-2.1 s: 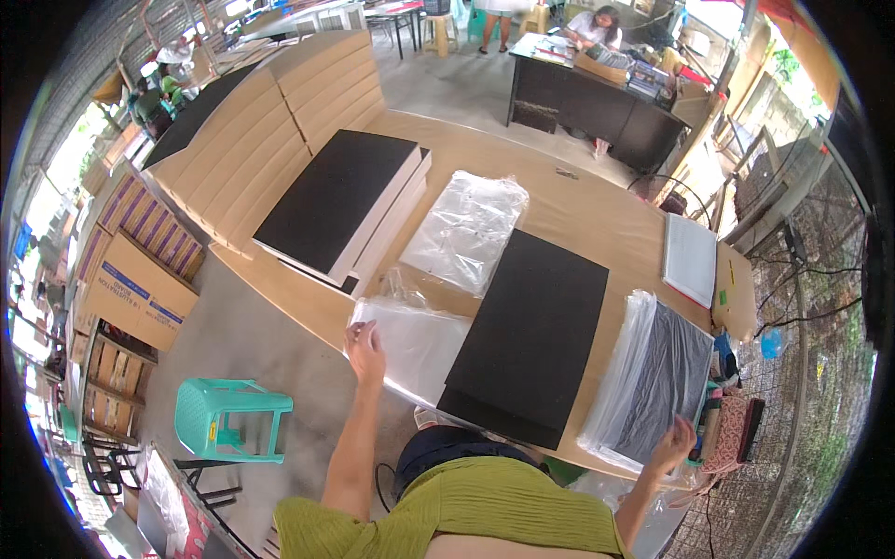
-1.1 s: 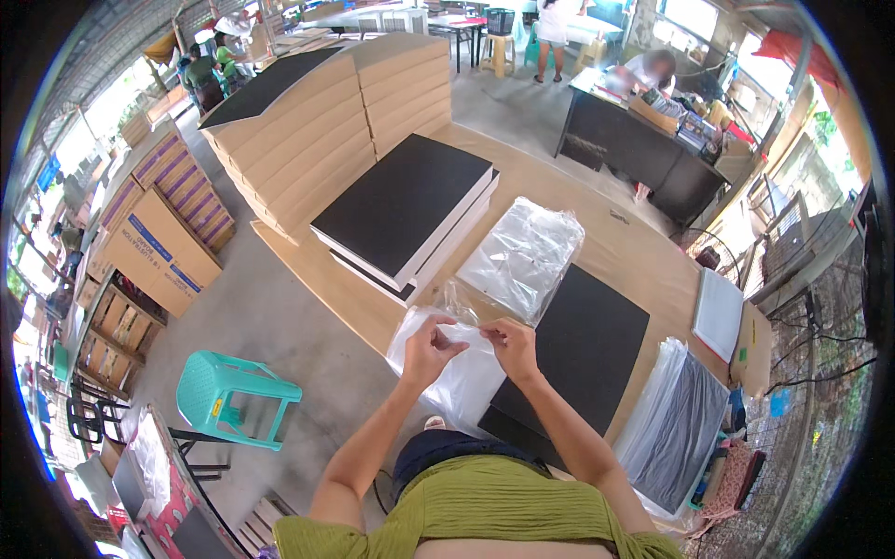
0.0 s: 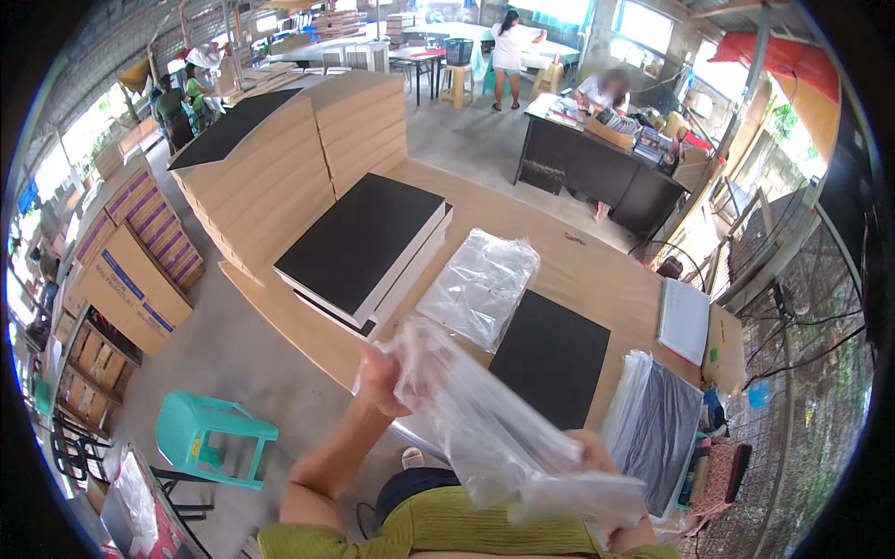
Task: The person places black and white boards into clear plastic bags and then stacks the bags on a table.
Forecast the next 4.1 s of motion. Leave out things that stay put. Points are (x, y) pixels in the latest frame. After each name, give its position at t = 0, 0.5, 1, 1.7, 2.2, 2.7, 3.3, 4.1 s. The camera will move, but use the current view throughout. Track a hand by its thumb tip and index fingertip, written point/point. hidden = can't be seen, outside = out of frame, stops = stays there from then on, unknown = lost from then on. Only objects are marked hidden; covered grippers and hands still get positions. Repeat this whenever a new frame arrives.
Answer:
clear plastic bag: (501, 433) (578, 454) (542, 434) (519, 454) (524, 469) (569, 426) (608, 334) (547, 357)
black and white board: (554, 358) (554, 358) (554, 358) (545, 374) (548, 392) (575, 417) (606, 349) (535, 405)
left hand: (433, 390)/(459, 386) (494, 441)/(497, 451) (473, 372)/(475, 390) (473, 423)/(467, 404) (476, 442)/(487, 394) (486, 374)/(518, 344) (542, 299)/(538, 293) (464, 384)/(468, 349)
right hand: (553, 461)/(551, 455) (648, 454)/(637, 448) (635, 477)/(615, 463) (576, 470)/(584, 455) (585, 484)/(589, 469) (659, 445)/(657, 428) (711, 356)/(709, 345) (600, 413)/(611, 373)

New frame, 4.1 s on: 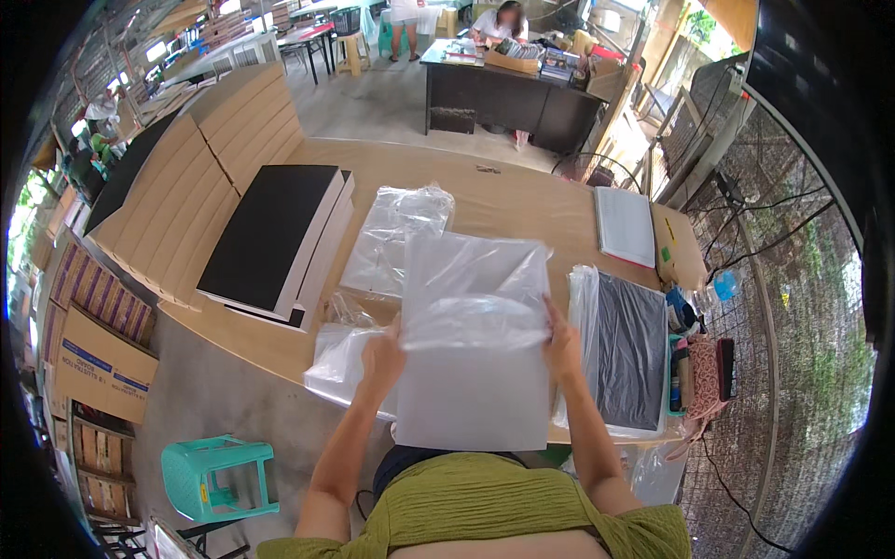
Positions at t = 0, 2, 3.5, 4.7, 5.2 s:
clear plastic bag: (475, 296) (575, 391) stops
black and white board: (474, 349) (575, 391) stops
clear plastic bag: (343, 363) (343, 363) (310, 417) (366, 413) (418, 395)
left hand: (402, 346)/(395, 310) (397, 368)/(391, 356) (354, 340)/(348, 334) (337, 382)/(366, 349) (350, 359)/(376, 356)
right hand: (552, 341)/(550, 296) (636, 400)/(636, 392) (373, 336)/(369, 330) (553, 338)/(528, 334) (567, 347)/(556, 356)

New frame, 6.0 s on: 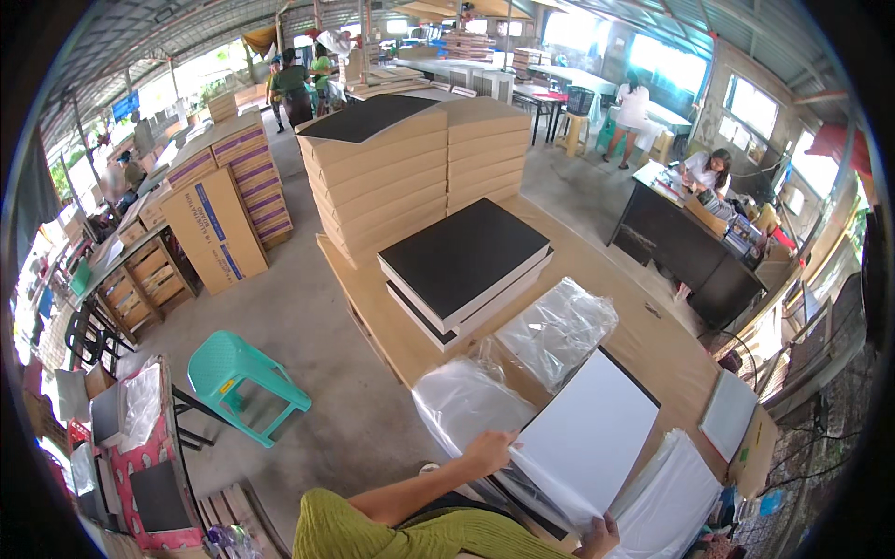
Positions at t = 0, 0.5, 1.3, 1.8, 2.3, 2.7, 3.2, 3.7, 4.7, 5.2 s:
clear plastic bag: (548, 489) (590, 472) (648, 385) (578, 440) (573, 444) (640, 453) (686, 501) (674, 501) stops
black and white board: (585, 436) (590, 466) (611, 430) (556, 469) (581, 444) (655, 448) (691, 501) (674, 501) stops
clear plastic bag: (464, 405) (464, 405) (464, 405) (464, 405) (464, 405) (464, 405) (464, 405) (464, 405) (469, 406) (456, 424)
left hand: (506, 452)/(520, 426) (540, 401)/(584, 378) (563, 399)/(564, 371) (488, 454)/(502, 439) (455, 477)/(474, 459) (503, 507)/(528, 493) (584, 547)/(604, 545) (578, 544)/(594, 542) (446, 397)/(443, 396) (498, 398)/(490, 375)
right hand: (588, 524)/(599, 512) (665, 501)/(672, 490) (667, 471)/(670, 457) (600, 517)/(607, 500) (564, 555)/(568, 538) outside/(604, 551) outside outside (493, 414)/(500, 393) (521, 391)/(519, 387)

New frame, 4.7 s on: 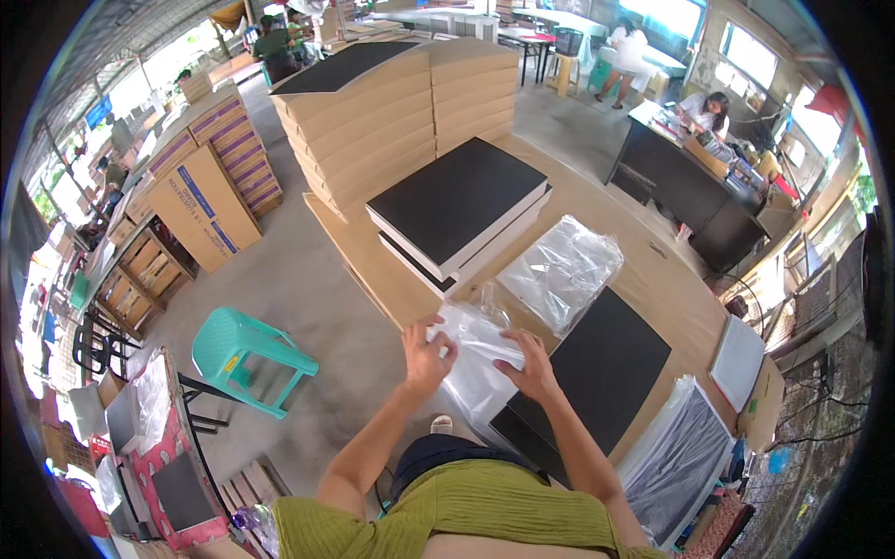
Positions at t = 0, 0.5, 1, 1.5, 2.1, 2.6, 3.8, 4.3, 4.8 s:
clear plastic bag: (475, 363) (490, 372) (500, 409) (601, 424) (577, 402) (562, 440) (568, 448) (653, 372) (658, 355)
black and white board: (598, 375) (598, 375) (598, 375) (598, 375) (598, 375) (598, 375) (603, 383) (656, 374) (661, 363)
left hand: (452, 348)/(447, 348) (506, 346)/(496, 322) (515, 413)/(509, 432) (513, 406)/(526, 405) (530, 303)/(560, 316) (531, 400)/(527, 393) (538, 413)/(564, 372) (612, 326)/(622, 262) (613, 293)/(619, 291)
right hand: (502, 364)/(507, 341) (530, 338)/(528, 333) (522, 428)/(512, 426) (664, 421)/(652, 410) (657, 468)/(636, 460) (619, 472)/(614, 476) (632, 486)/(645, 465) (746, 428)/(736, 424) (722, 404)/(719, 402)

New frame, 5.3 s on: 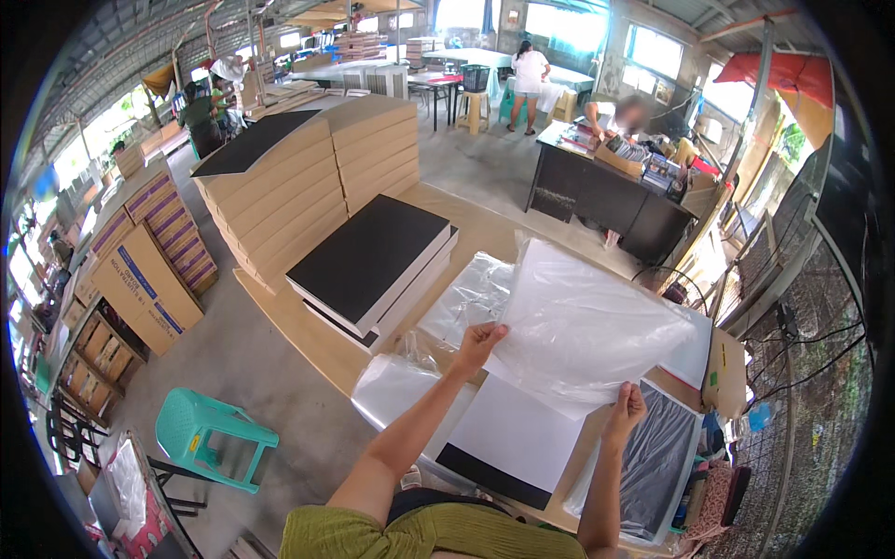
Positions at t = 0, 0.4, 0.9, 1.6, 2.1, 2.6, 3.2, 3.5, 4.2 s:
clear plastic bag: (585, 328) (539, 383) (504, 431) (621, 431) (650, 455) (636, 454) stops
black and white board: (576, 342) (521, 433) (504, 436) (622, 431) (650, 455) (636, 454) stops
clear plastic bag: (399, 391) (399, 391) (399, 391) (399, 391) (399, 391) (399, 391) (416, 402) (416, 404) (410, 415)
left hand: (507, 329)/(510, 335) (466, 412)/(472, 385) (411, 472)/(421, 442) (523, 483)/(543, 472) (572, 512)/(595, 509) (558, 505)/(576, 503) (372, 384)/(372, 380) (376, 392)/(372, 390) (412, 381)/(406, 383)
right hand: (627, 387)/(619, 393) (602, 449)/(612, 408) (558, 516)/(555, 501) (632, 522)/(631, 510) (660, 540)/(655, 535) (656, 540)/(663, 531) (585, 428)/(586, 421) (474, 422)/(470, 413) (438, 376)/(439, 370)

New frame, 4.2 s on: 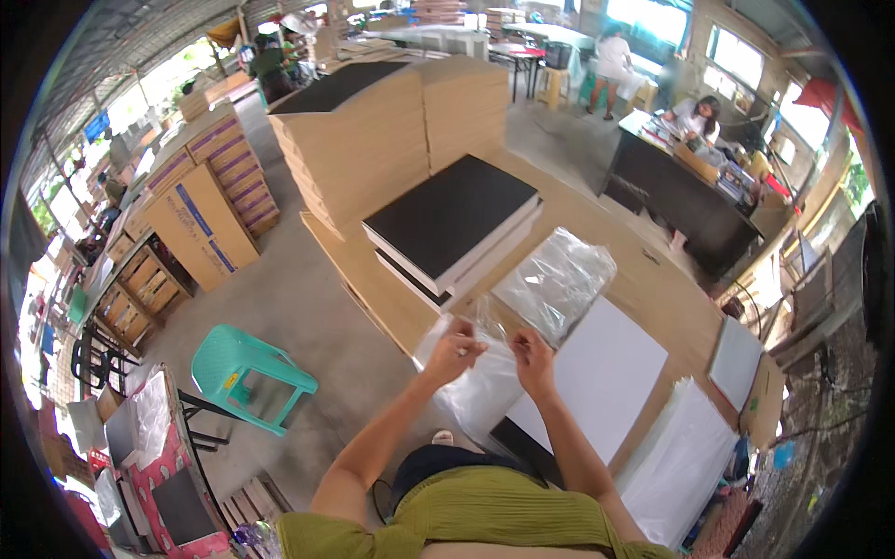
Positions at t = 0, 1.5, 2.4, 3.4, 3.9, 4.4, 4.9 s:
clear plastic bag: (478, 380) (566, 412) (560, 444) (577, 468) (665, 391) (667, 377) (660, 332)
black and white board: (598, 377) (598, 377) (598, 377) (603, 405) (668, 387) (662, 386) (634, 375)
left hand: (489, 345)/(481, 346) (498, 386)/(513, 389) (526, 404)/(521, 387) (543, 422)/(561, 371) (588, 333)/(599, 280) (614, 319)/(615, 310) (577, 370)/(577, 330)
right hand: (515, 345)/(517, 338) (651, 434)/(641, 419) (613, 471)/(615, 468) (610, 495)/(617, 483) (741, 433)/(743, 431) (739, 427)/(723, 421) (681, 428)/(698, 414)

